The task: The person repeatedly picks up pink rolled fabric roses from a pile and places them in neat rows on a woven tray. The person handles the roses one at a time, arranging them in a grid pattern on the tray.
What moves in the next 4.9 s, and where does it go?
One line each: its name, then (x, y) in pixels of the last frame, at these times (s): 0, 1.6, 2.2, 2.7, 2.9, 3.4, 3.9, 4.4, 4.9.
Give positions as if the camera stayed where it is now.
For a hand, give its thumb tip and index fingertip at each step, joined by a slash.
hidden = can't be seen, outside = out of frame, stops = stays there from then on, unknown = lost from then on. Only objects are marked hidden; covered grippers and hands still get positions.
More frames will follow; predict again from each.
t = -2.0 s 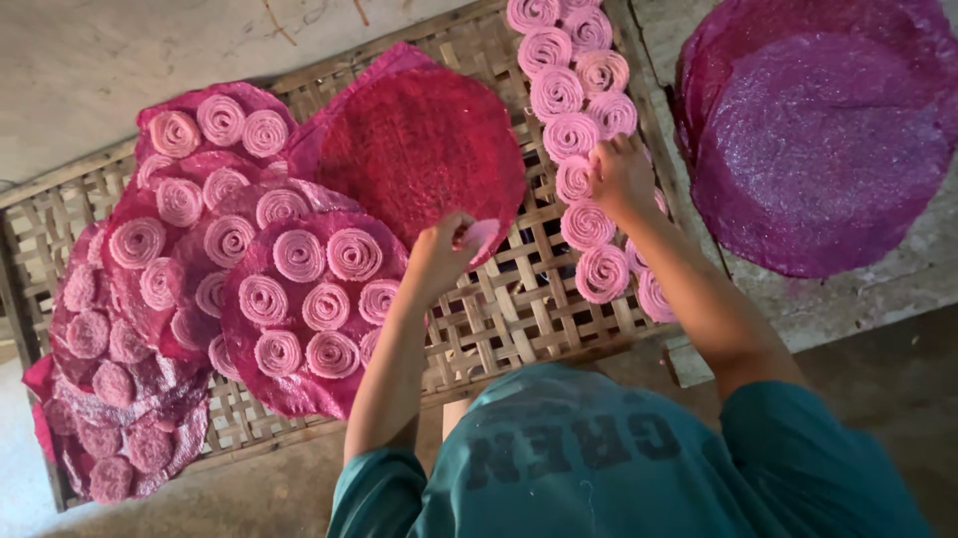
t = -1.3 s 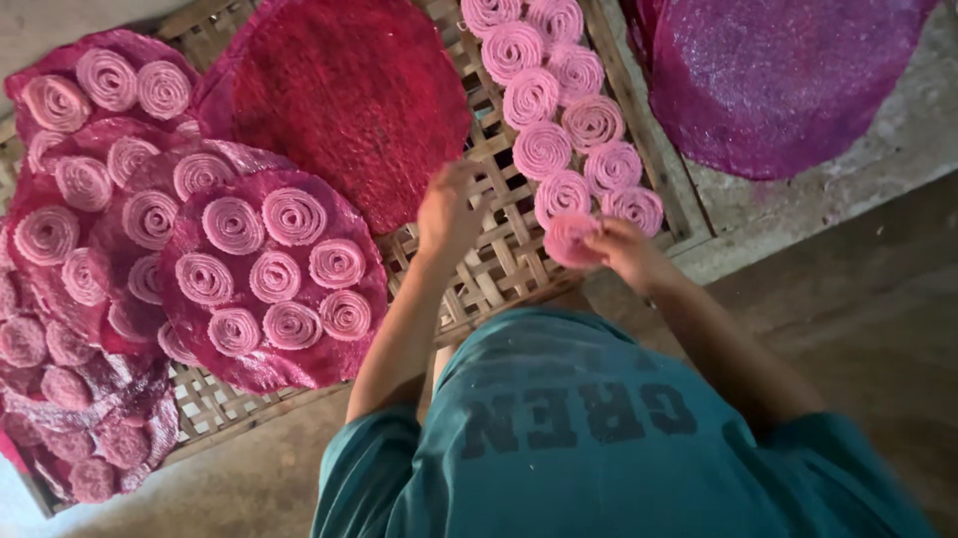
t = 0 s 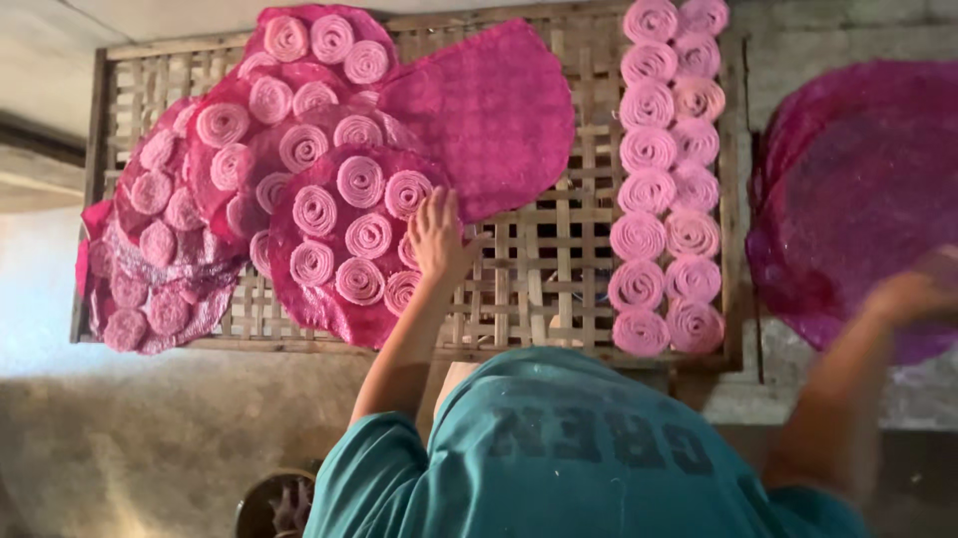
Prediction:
magenta plastic sheet: (479, 123) hidden (941, 189) stops
crimson round plastic sheet: (362, 244) (362, 244) (362, 244) (362, 244) (432, 199) stops
pink rolled rose: (359, 181) (343, 182) (626, 72) outside outside outside outside outside (685, 8)
left hand: (488, 232)/(449, 189) (342, 191)/(330, 191) (460, 130)/(465, 96) (433, 113)/(433, 105) (443, 72)/(433, 44) outside outside (483, 80)/(474, 57) (476, 108)/(463, 104)

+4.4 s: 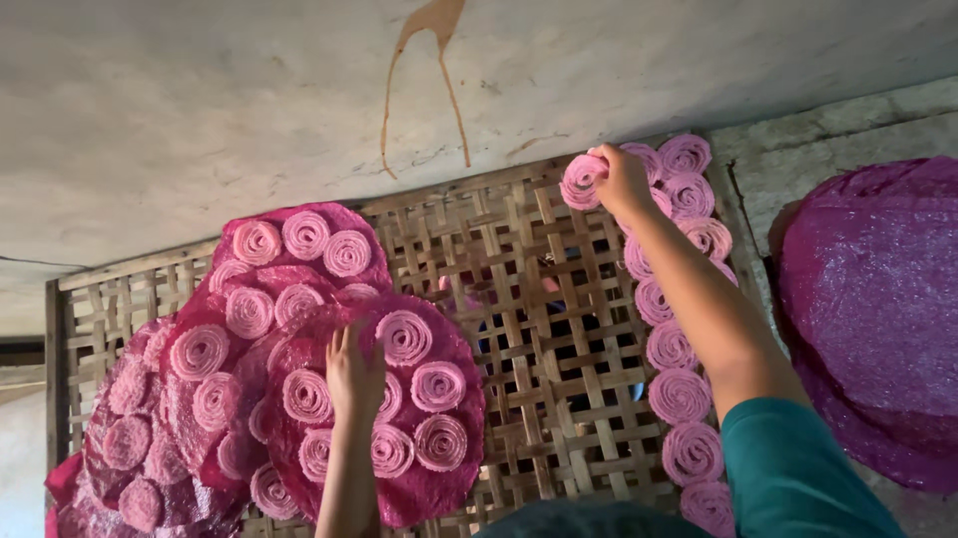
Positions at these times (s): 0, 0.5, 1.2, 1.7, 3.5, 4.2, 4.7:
pink rolled rose: (584, 181) (584, 184) (562, 201) stops
pink rolled rose: (403, 338) (403, 338) (452, 313) (585, 218) (526, 293) stops
pink rolled rose: (386, 396) (386, 396) (386, 396) (386, 396) (469, 357) (575, 336) (571, 343)
left hand: (384, 332)/(372, 313) (389, 343)/(377, 339) (453, 334)/(447, 320) (423, 392)/(414, 366) (444, 432)/(440, 410) (490, 437)/(490, 399) (528, 413)/(539, 397)
right hand: (599, 171)/(592, 153) (599, 174)/(595, 152) (508, 293)/(492, 311) (593, 219)/(598, 210) (490, 388)/(473, 414) (537, 421)/(536, 389) (547, 436)/(554, 422)

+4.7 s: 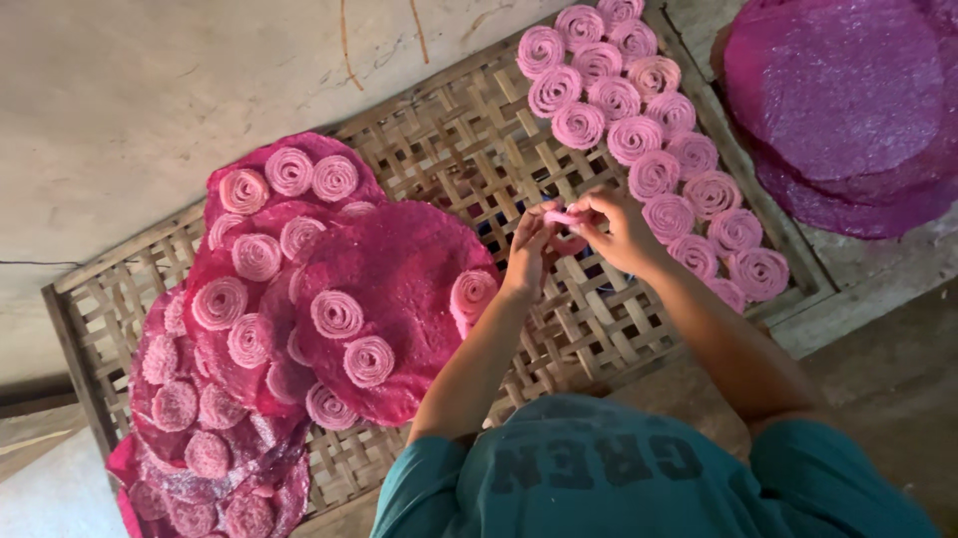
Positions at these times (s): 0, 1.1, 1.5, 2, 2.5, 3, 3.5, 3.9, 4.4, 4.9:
pink rolled rose: (563, 220) (538, 197) (527, 199) (554, 172) (559, 167) (557, 159) (550, 155) (560, 156) stops
left hand: (550, 222)/(555, 207) (521, 199)/(520, 181) (515, 204)/(512, 184) (541, 178)/(537, 155) (532, 175)/(534, 144) (429, 284)/(424, 265) (428, 303)/(422, 282) stops
right hand: (575, 224)/(577, 209) (549, 198)/(548, 167) (529, 206)/(522, 166) (558, 172)/(562, 128) (576, 166)/(572, 122) (570, 165)/(572, 162) (556, 159)/(555, 153) (560, 155)/(564, 146) (569, 160)/(567, 154) (573, 157)/(576, 154)

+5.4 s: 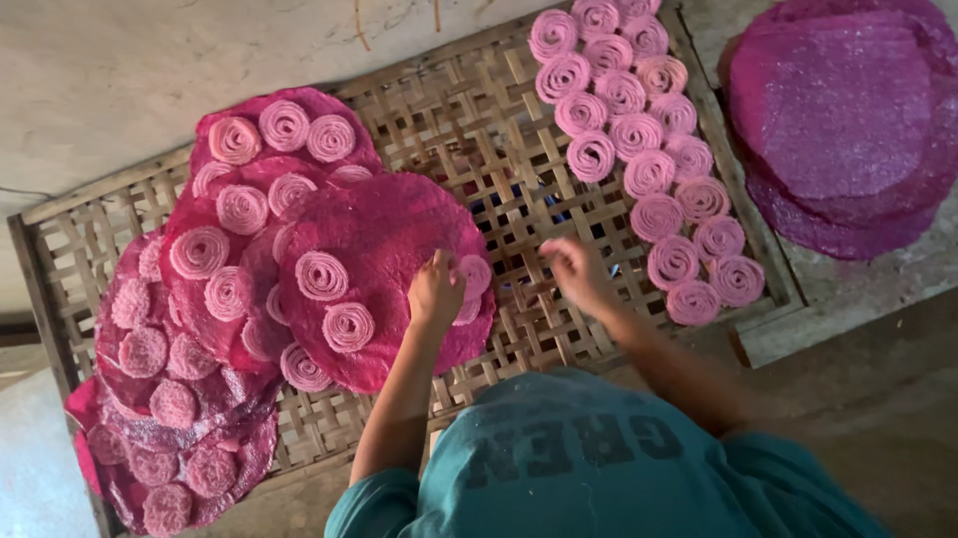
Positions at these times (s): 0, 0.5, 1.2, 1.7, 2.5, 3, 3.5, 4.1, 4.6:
pink rolled rose: (470, 276) (590, 214) (612, 186) (606, 189) (614, 178) stops
pink rolled rose: (465, 306) (465, 306) (465, 306) (465, 306) (493, 286) (605, 221) (610, 211) (620, 209) (620, 209)
pink rolled rose: (320, 276) (320, 276) (320, 276) (320, 276) (320, 276) (320, 276) (336, 263) (565, 261) (640, 247)
pink rolled rose: (347, 327) (347, 327) (347, 327) (347, 327) (347, 327) (347, 327) (347, 327) (347, 327) (379, 305)
left hand: (459, 273)/(453, 262) (475, 287)/(464, 261) (451, 300)/(440, 270) (452, 300)/(442, 270) (489, 288)/(488, 287) (390, 260)/(387, 249) (324, 273)/(306, 273) (506, 293)/(502, 276) (359, 295)/(338, 288)
right hand: (555, 258)/(540, 250) (588, 206)/(581, 210) (616, 186)/(624, 166) (622, 185)/(624, 168) (583, 229)/(583, 226) (600, 224)/(604, 214) (626, 214)/(634, 187) (546, 267)/(541, 255) (640, 243)/(653, 228)

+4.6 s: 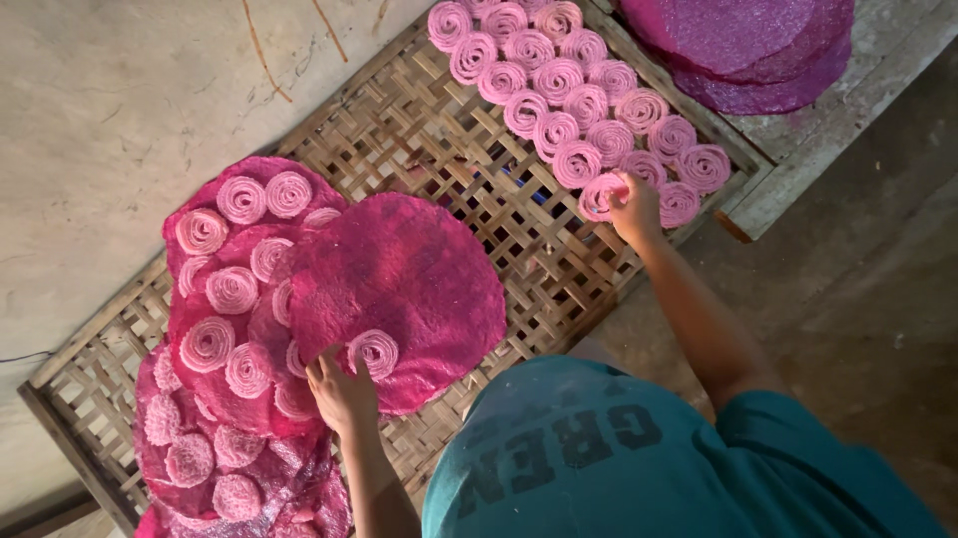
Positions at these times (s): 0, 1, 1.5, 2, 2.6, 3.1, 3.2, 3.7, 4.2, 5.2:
crimson round plastic sheet: (397, 302) (397, 302) (418, 285) (633, 65) (761, 24) stops
pink rolled rose: (603, 197) (668, 212) stops
pink rolled rose: (373, 354) (641, 236) (664, 212) (678, 244) stops
pink rolled rose: hidden hidden hidden (341, 290) (341, 290) (397, 252) (427, 238) (454, 51) (458, 58) (458, 58)
pink rolled rose: hidden hidden hidden (324, 332) (324, 332) (324, 332) (324, 332) (324, 332) (366, 265) (479, 139)
left hand: (358, 349)/(336, 350) (523, 307)/(509, 274) (503, 281)/(500, 274) (591, 252)/(568, 230) (377, 327)/(345, 328) (398, 275)/(384, 276) (432, 258)/(408, 252) (338, 320)/(306, 326) (364, 254)/(370, 264) (489, 210)/(481, 200)
right hand: (607, 192)/(614, 172) (640, 234)/(651, 207) (638, 222)/(644, 193) (725, 14)/(718, 14) (743, 52)/(756, 27) (408, 251)/(407, 263) (420, 229)/(414, 240) (451, 36)/(456, 34) (420, 109)/(426, 113) (483, 107)/(464, 139)

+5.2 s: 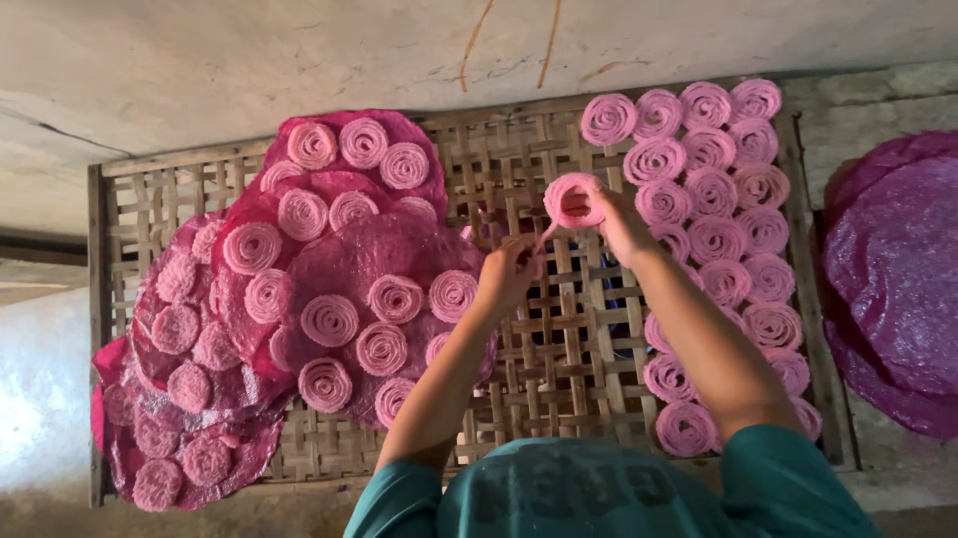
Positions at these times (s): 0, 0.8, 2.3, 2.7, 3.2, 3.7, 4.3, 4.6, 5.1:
pink rolled rose: (575, 200) (533, 258) (456, 296) (465, 295) stops
left hand: (540, 260)/(539, 247) (512, 262)/(525, 253) (437, 306)/(432, 287) (450, 305)/(451, 292) (466, 295)/(464, 285) (449, 298)/(448, 281) (456, 301)/(455, 289) stops
right hand: (597, 181)/(563, 192) (553, 252)/(543, 238) (484, 284)/(472, 287) (476, 297)/(472, 285) (476, 293)/(471, 284) (470, 295)/(461, 277) (471, 294)/(473, 287) (477, 282)/(475, 275) (476, 301)/(474, 285)

